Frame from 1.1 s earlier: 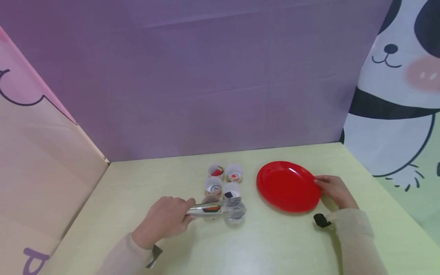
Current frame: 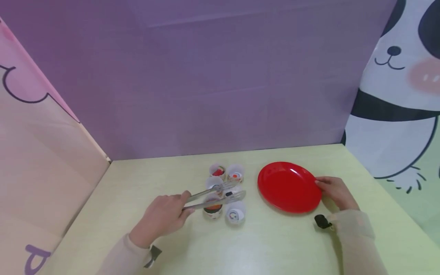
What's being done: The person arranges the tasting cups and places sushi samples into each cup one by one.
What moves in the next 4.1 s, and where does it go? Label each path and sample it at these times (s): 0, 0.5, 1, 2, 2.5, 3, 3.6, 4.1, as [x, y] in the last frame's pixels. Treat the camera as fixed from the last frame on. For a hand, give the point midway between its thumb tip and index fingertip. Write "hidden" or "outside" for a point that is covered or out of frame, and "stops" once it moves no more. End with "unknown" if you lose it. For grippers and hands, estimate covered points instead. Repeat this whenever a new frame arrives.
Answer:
metal tongs: [208, 199] [201, 194] [190, 181] [184, 181] [184, 185] [186, 188] [189, 193] [189, 194]
left hand: [191, 207] [189, 203] [182, 191] [174, 191] [177, 191] [180, 193] [188, 199] [189, 199]

